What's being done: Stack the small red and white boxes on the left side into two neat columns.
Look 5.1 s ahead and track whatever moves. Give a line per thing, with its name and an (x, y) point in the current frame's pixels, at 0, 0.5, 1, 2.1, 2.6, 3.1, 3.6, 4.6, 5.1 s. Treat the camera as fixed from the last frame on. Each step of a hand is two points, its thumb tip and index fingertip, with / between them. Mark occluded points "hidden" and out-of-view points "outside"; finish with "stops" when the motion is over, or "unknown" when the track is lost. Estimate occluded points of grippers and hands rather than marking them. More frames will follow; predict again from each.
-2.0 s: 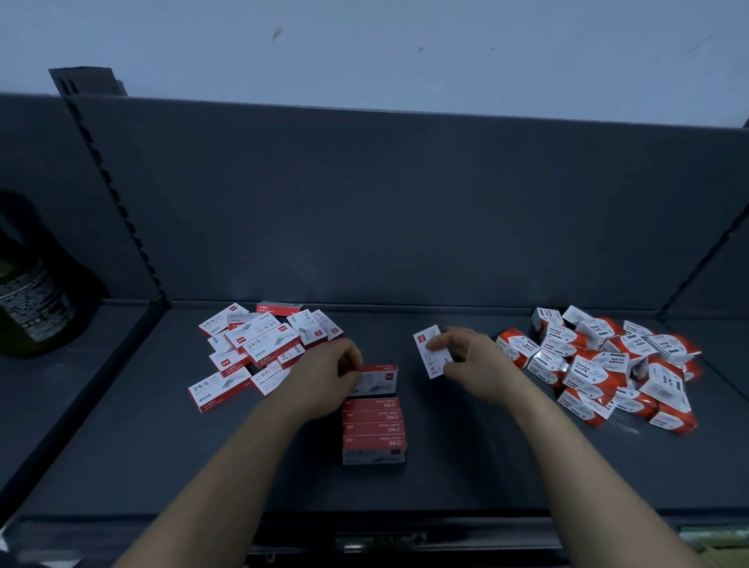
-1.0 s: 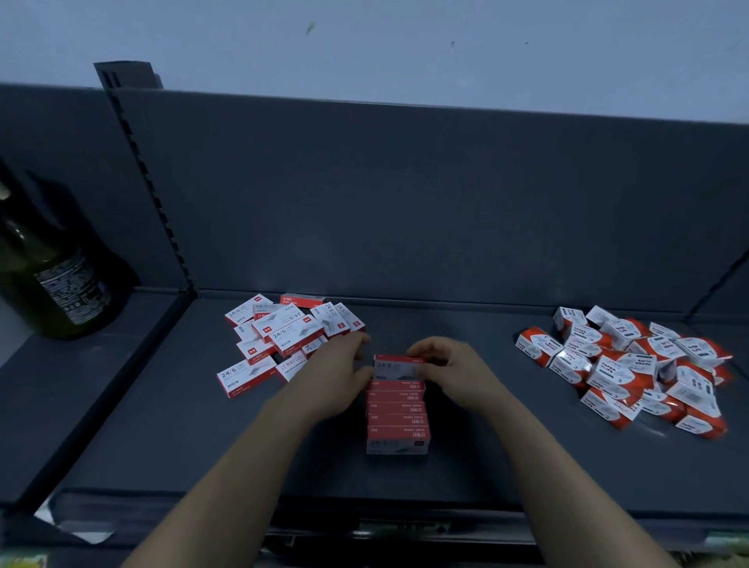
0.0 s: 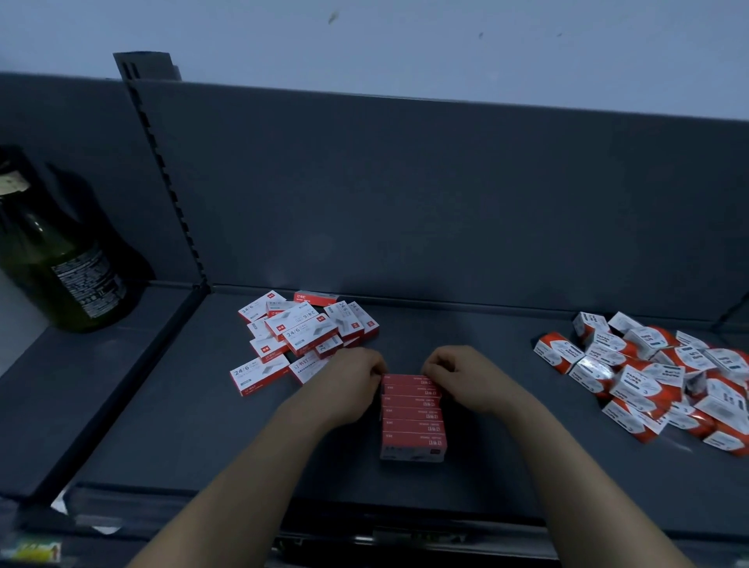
small red and white staple box: (310, 333) (310, 333) (316, 328) (466, 363) (442, 460) (420, 462) (416, 456) stops
small red and white staple box: (343, 319) (343, 319) (344, 316) (525, 411) (509, 443) (493, 486) (439, 491) (417, 474) (416, 476)
left hand: (380, 369)/(390, 371) (316, 324)/(301, 310) (305, 337)/(305, 322) (467, 368)/(469, 347) (441, 465)/(449, 439) (404, 461)/(400, 449) (394, 481)/(384, 447) (404, 393)/(386, 360) (394, 408)/(400, 386)
right hand: (424, 364)/(422, 376) (373, 327)/(371, 322) (335, 339)/(330, 303) (526, 417)/(520, 392) (509, 451)/(494, 430) (499, 494)/(490, 479) (458, 494)/(459, 479) (443, 399)/(452, 368) (424, 406)/(439, 366)

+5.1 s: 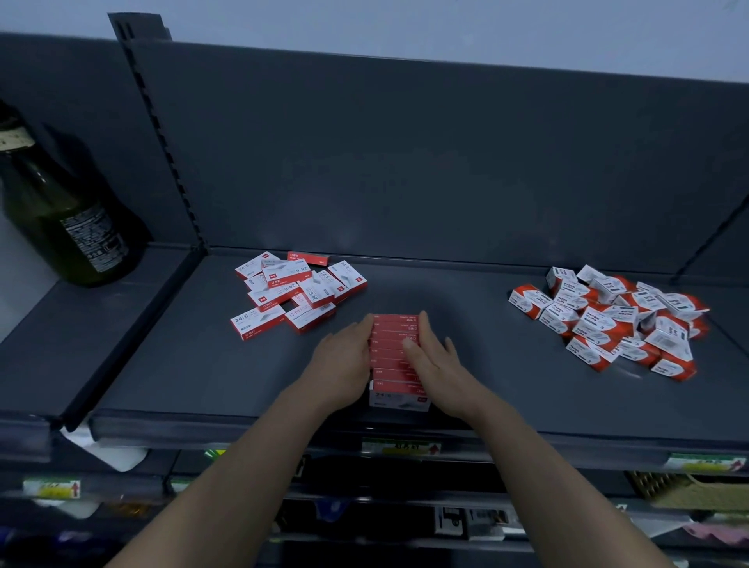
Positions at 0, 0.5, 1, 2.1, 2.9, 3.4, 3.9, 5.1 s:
small red and white staple box: (287, 273) (287, 273) (287, 273) (292, 267) (276, 249) (422, 283) (454, 327) (443, 320)
small red and white staple box: (315, 289) (315, 289) (315, 289) (315, 289) (339, 269) (500, 314) (508, 346) (447, 331)
left hand: (380, 341)/(386, 326) (363, 386)/(357, 407) (359, 384)/(367, 386) (288, 276)/(279, 261) (274, 264)/(275, 211) (440, 269)/(430, 265) (453, 316)/(452, 310) (345, 276)/(338, 274)
right hand: (406, 337)/(420, 308) (450, 391)/(443, 394) (439, 405)/(422, 389) (348, 286)/(342, 272) (336, 265)/(336, 250) (507, 315)/(513, 302) (511, 348)/(509, 332) (436, 289)/(436, 271)

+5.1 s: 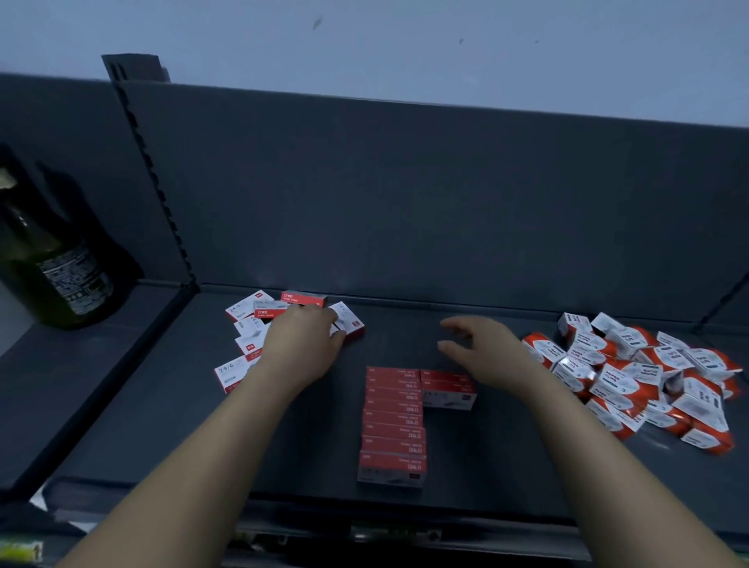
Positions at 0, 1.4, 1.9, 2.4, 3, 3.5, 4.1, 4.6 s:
small red and white staple box: hidden (392, 334) (466, 408) (447, 406) (449, 396) stops
small red and white staple box: (346, 319) (489, 340) (551, 417) (481, 437) (452, 417) stops
small red and white staple box: (267, 341) (267, 341) (267, 341) (267, 341) (267, 341) (267, 338) (267, 334) (242, 335)
left hand: (341, 325)/(334, 321) (389, 324)/(384, 311) (465, 404)/(479, 394) (427, 378)/(426, 362) (396, 376)/(392, 366) (301, 354)/(294, 343) (259, 344)/(257, 331) (245, 346)/(242, 313)
right hand: (439, 342)/(440, 320) (495, 353)/(485, 329) (564, 434)/(551, 407) (491, 440)/(491, 425) (456, 425)/(460, 368) (418, 356)/(429, 319) (304, 368)/(297, 338) (310, 367)/(302, 338)

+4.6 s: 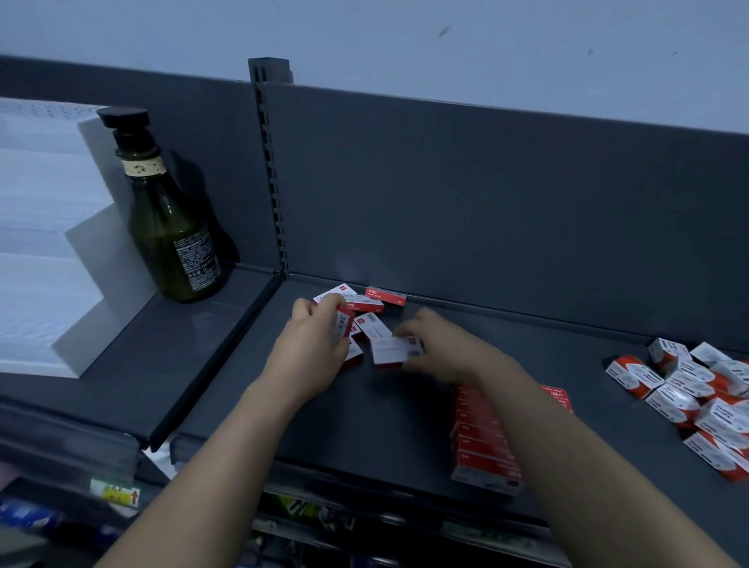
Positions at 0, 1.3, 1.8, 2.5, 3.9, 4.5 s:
small red and white staple box: (343, 323) (549, 436) (537, 428) stops
small red and white staple box: (396, 349) (693, 467) (661, 482) (569, 465) hidden (554, 451)
small red and white staple box: (341, 361) (341, 361) (341, 361) (341, 361) (343, 352) (395, 345)
small red and white staple box: (373, 327) (373, 327) (373, 327) (373, 327) (369, 328) (465, 326)
left hand: (346, 335)/(345, 303) (562, 434)/(585, 422) (539, 414)/(526, 378) (510, 399)/(497, 371) (338, 353)/(322, 350) (384, 349)/(391, 326)
right hand: (400, 361)/(391, 333) (680, 453)/(680, 440) (632, 481)/(623, 449) (565, 475)/(576, 417) (371, 342)/(380, 324) (484, 322)/(472, 340)

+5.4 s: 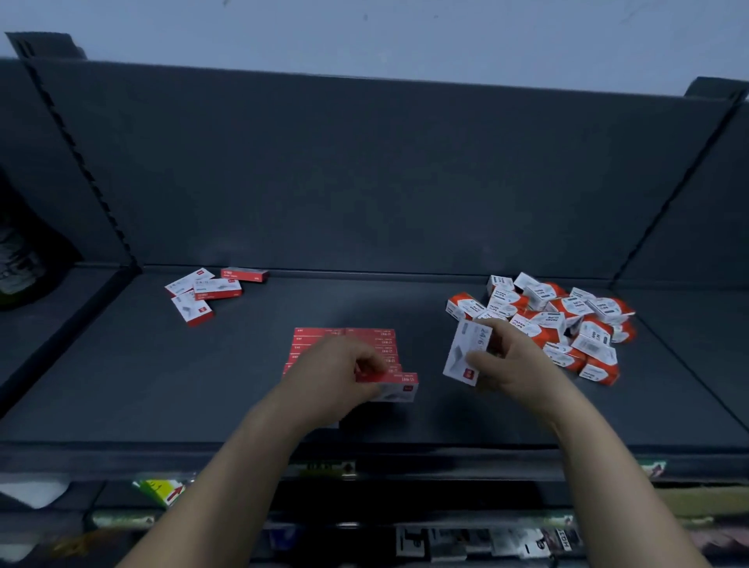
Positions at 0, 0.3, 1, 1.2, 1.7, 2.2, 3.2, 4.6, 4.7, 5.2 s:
small red and white staple box: (390, 386) (382, 398) (368, 391) stops
small red and white staple box: (467, 351) (446, 377) (374, 409) stops
small red and white staple box: (218, 288) (218, 288) (218, 288) (218, 288) (218, 288) (218, 288) (217, 286) (331, 328) stops
small red and white staple box: (243, 274) (243, 274) (243, 274) (243, 274) (243, 274) (243, 274) (247, 273) (362, 325) stops
left hand: (385, 385)/(389, 373) (375, 392)/(364, 381) (325, 368)/(321, 336) (320, 368)/(319, 342) (306, 347)/(308, 347) (195, 300)/(186, 297) (205, 302)/(203, 285) (315, 316)/(326, 322) (315, 316)/(325, 324) (310, 313)/(318, 316)
right hand: (465, 355)/(463, 333) (448, 384)/(444, 361) (372, 416)/(394, 365) (356, 418)/(387, 347) (367, 376)/(370, 343) (283, 288)/(286, 261) (250, 297)/(250, 280) (377, 322)/(357, 330) (376, 321)/(358, 331) (372, 319)/(364, 320)

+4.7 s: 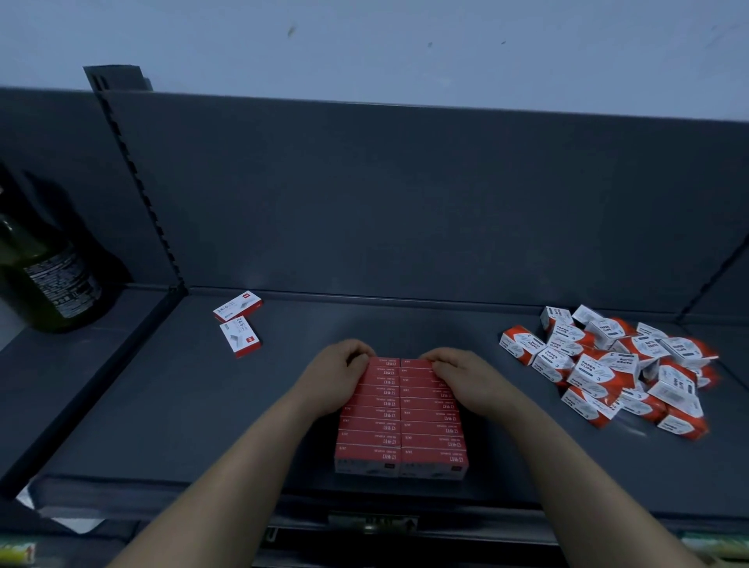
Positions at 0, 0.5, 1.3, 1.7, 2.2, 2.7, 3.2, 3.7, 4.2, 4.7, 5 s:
small red and white staple box: (240, 336) (240, 336) (239, 333) (228, 357) (256, 353) (362, 339) (383, 353) stops
small red and white staple box: (238, 306) (238, 306) (238, 306) (241, 316) (323, 321) (435, 345) (418, 355) stops
left hand: (367, 350)/(377, 358) (362, 347)/(369, 350) (252, 341)/(237, 323) (245, 366)/(225, 330) (265, 338)/(242, 336) (360, 334)/(365, 325) (365, 342)/(376, 351) (372, 357)/(358, 333) (458, 367)/(452, 339) (639, 396)/(588, 361) (635, 388)/(601, 365)
right hand: (433, 358)/(413, 368) (428, 356)/(417, 355) (262, 308)/(251, 299) (246, 319)/(247, 313) (328, 322)/(322, 315) (447, 347)/(432, 336) (437, 349)/(417, 359) (430, 362)/(439, 338) (546, 404)/(540, 374) (671, 436)/(680, 376) (673, 413)/(667, 367)

